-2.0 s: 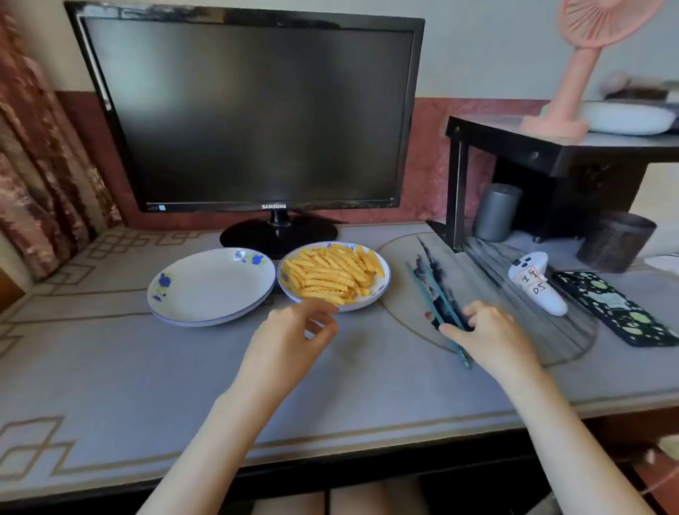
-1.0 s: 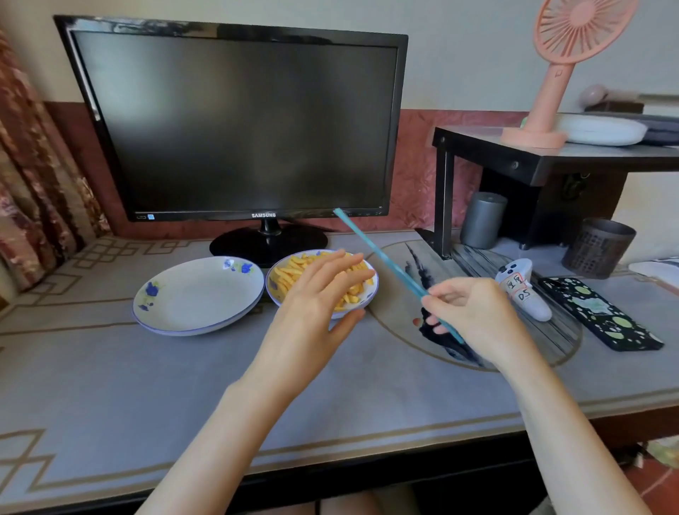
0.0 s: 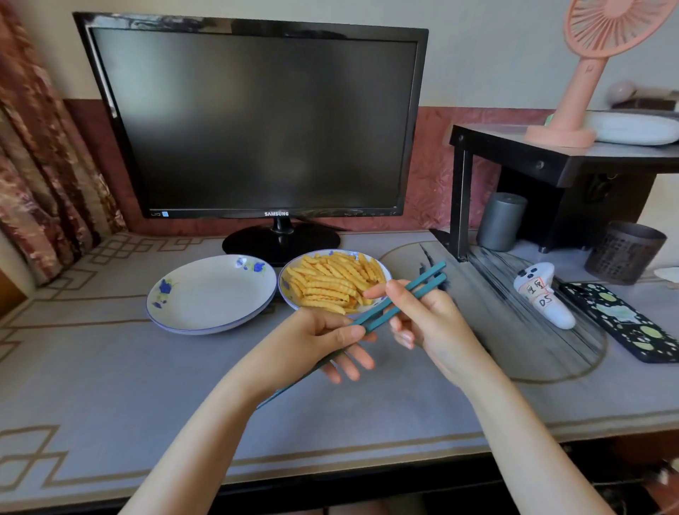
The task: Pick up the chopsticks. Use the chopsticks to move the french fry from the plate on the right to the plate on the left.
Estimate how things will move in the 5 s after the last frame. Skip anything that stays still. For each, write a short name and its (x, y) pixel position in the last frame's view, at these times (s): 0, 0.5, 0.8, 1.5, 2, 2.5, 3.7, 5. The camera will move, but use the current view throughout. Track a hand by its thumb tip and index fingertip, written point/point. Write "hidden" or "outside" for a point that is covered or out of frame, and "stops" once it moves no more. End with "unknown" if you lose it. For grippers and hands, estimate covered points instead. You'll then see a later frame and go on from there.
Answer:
pair of teal chopsticks: (361, 324) (378, 319) (377, 318) (420, 256) (410, 250) (302, 262) (378, 250) (388, 249)
crinkle-cut french fry: hidden hidden hidden hidden hidden (227, 286) (212, 299) (212, 299)
left hand: (362, 328)/(377, 339) (370, 329)/(376, 339) (370, 322)/(379, 332) (174, 287)/(175, 272) (154, 295)/(154, 288) stops
right hand: (388, 282)/(365, 297) (402, 262)/(385, 308) (397, 261)/(388, 306) (439, 225)/(421, 252) (432, 217)/(410, 249) (327, 235)/(307, 261) (399, 220)/(378, 249) (408, 216)/(388, 246)

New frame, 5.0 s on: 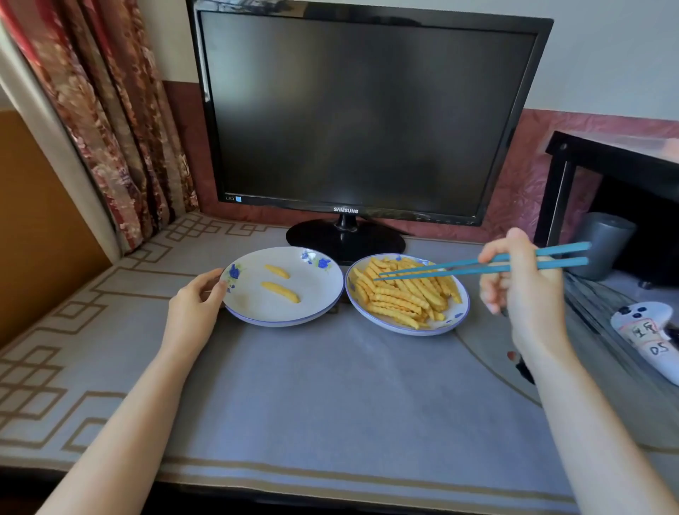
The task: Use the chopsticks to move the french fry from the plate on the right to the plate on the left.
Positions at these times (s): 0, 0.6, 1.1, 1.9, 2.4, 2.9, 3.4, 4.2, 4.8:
pair of teal chopsticks: (483, 265) (523, 292) (471, 263) (342, 280) (507, 283) (509, 293) (407, 262) (455, 264) (511, 300)
crinkle-cut french fry: hidden (399, 294) (347, 255) (254, 291) stops
crinkle-cut french fry: hidden hidden hidden hidden (398, 301) (398, 302) (315, 267) (275, 275) (275, 275)
right hand: (513, 231)/(485, 262) (560, 260)/(533, 286) (509, 237)/(484, 262) (364, 246)/(342, 278) (538, 245)/(509, 278) (549, 261)/(527, 289) (441, 238)/(416, 263) (484, 233)/(458, 263) (536, 257)/(511, 300)

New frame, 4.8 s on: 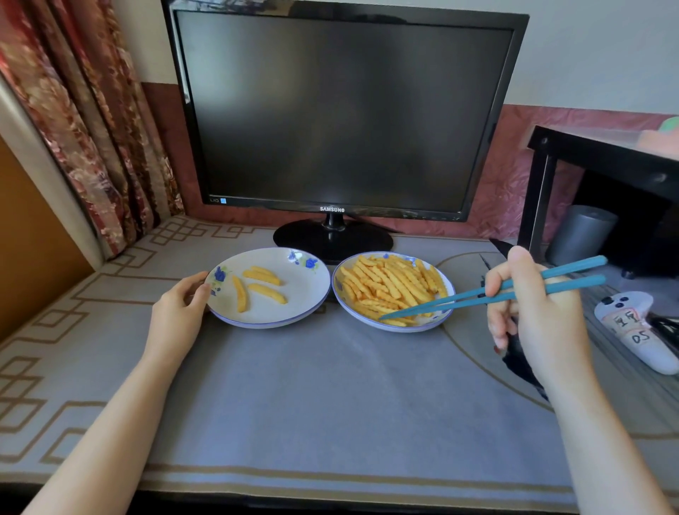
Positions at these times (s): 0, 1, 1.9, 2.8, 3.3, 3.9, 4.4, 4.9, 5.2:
pair of teal chopsticks: (493, 294) (498, 287) (367, 265) (498, 280) (429, 271) (432, 267) (446, 268) (354, 270) (333, 278)
crinkle-cut french fry: hidden hidden (281, 277) (251, 303) stops
crinkle-cut french fry: hidden hidden hidden hidden hidden (353, 281) (358, 271) (273, 280) (258, 297)
right hand: (516, 250)/(493, 294) (522, 248)/(491, 285) (399, 235)/(376, 268) (528, 247)/(501, 278) (452, 237)/(431, 269) (456, 232)/(431, 266) (481, 242)/(453, 268) (390, 241)/(365, 270) (362, 245)/(338, 278)

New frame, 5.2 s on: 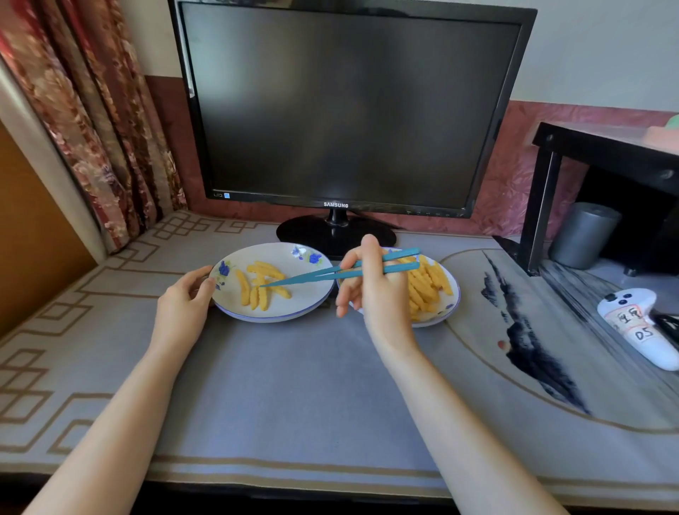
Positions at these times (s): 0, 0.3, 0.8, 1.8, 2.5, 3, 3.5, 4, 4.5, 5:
pair of teal chopsticks: (339, 272) (458, 264) (467, 275) (401, 265) (449, 268) (375, 260) (300, 269) (446, 255) (453, 270) (456, 267)
crinkle-cut french fry: hidden hidden hidden hidden (364, 267) (285, 265) (239, 280) stops
right hand: (368, 240)/(344, 272) (485, 230)/(459, 263) (492, 238)/(467, 275) (430, 235)/(407, 266) (478, 237)/(447, 268) (404, 231)/(380, 262) (323, 235)/(301, 269) (473, 222)/(447, 252) (478, 239)/(453, 269) (488, 235)/(461, 265)

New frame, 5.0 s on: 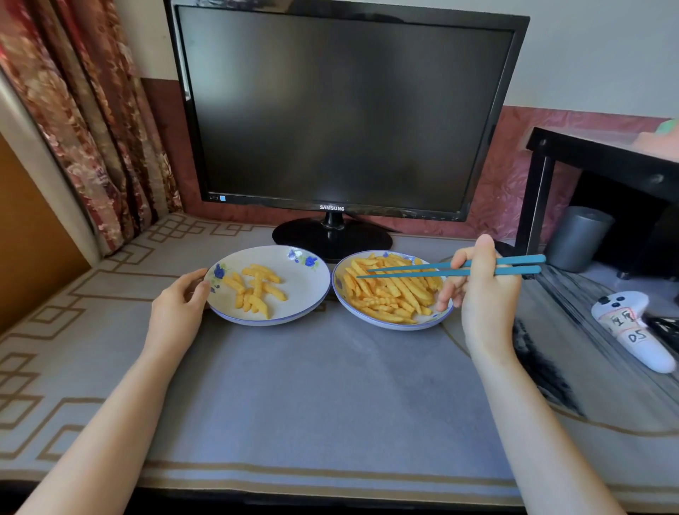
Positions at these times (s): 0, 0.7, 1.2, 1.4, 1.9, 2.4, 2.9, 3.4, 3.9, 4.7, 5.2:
pair of teal chopsticks: (451, 270) (354, 275) (460, 246) (446, 250) (443, 249) (363, 275) (436, 251) (438, 254) (436, 255) (403, 255) (362, 276)
crinkle-cut french fry: hidden (284, 301) (302, 292) stops
crinkle-cut french fry: hidden hidden hidden (367, 266) (368, 257) (279, 297) (284, 310) stops
crinkle-cut french fry: hidden hidden hidden hidden hidden hidden hidden hidden hidden (302, 259) (279, 301)
right hand: (483, 238)/(456, 268) (381, 239)/(366, 274) (489, 217)/(462, 245) (470, 217)/(445, 247) (466, 216)/(441, 249) (389, 240)/(373, 276) (462, 221)/(438, 250) (452, 222)/(431, 255) (447, 223)/(428, 256) (436, 223)/(412, 258) (384, 242)/(369, 276)

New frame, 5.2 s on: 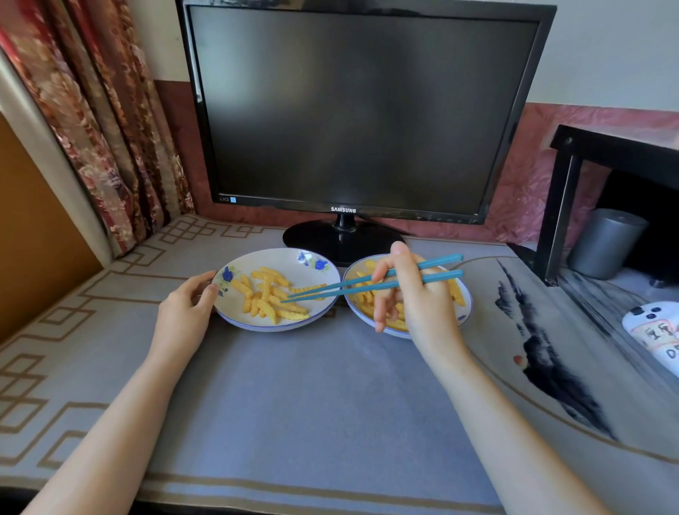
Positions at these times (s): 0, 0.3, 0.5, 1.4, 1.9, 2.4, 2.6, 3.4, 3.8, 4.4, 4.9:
pair of teal chopsticks: (373, 282) (463, 251) (459, 255) (413, 262) (388, 277) (496, 251) (495, 254) (478, 255) (474, 248) (366, 276) (423, 256)
crinkle-cut french fry: hidden hidden hidden (309, 263) (298, 297) stops
crinkle-cut french fry: hidden hidden hidden hidden hidden hidden hidden (402, 272) (381, 245) (287, 285) (283, 290)
right hand: (397, 247)/(380, 283) (489, 221)/(460, 251) (481, 222)/(453, 255) (451, 230)/(425, 264) (413, 243)/(394, 278) (525, 222)/(493, 249) (524, 223)/(492, 250) (499, 219)/(469, 255) (510, 219)/(475, 249) (390, 245)/(371, 278) (449, 227)/(424, 257)

